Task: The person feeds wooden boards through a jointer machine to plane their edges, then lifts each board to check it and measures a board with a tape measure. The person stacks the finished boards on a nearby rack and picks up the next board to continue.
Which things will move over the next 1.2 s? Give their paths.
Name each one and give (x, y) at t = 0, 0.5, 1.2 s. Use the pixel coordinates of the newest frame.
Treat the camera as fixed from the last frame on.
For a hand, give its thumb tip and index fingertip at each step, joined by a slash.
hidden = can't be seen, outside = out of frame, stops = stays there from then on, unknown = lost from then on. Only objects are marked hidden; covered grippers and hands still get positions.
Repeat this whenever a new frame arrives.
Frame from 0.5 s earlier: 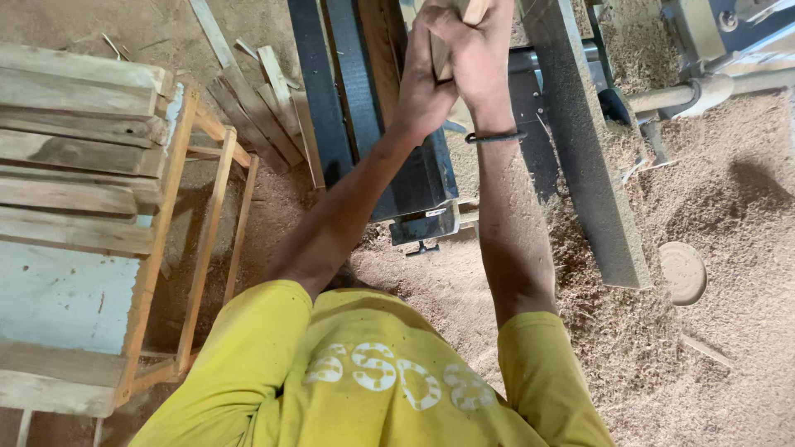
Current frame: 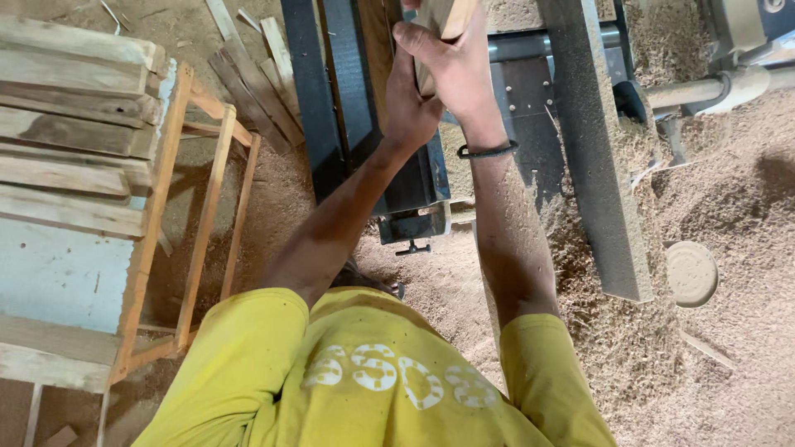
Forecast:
light wooden board: (441, 31) (435, 19) outside
left hand: (444, 78)/(421, 21) (442, 73)/(420, 23) (434, 22)/outside
right hand: (402, 33)/(418, 6) (403, 26)/(415, 0) outside

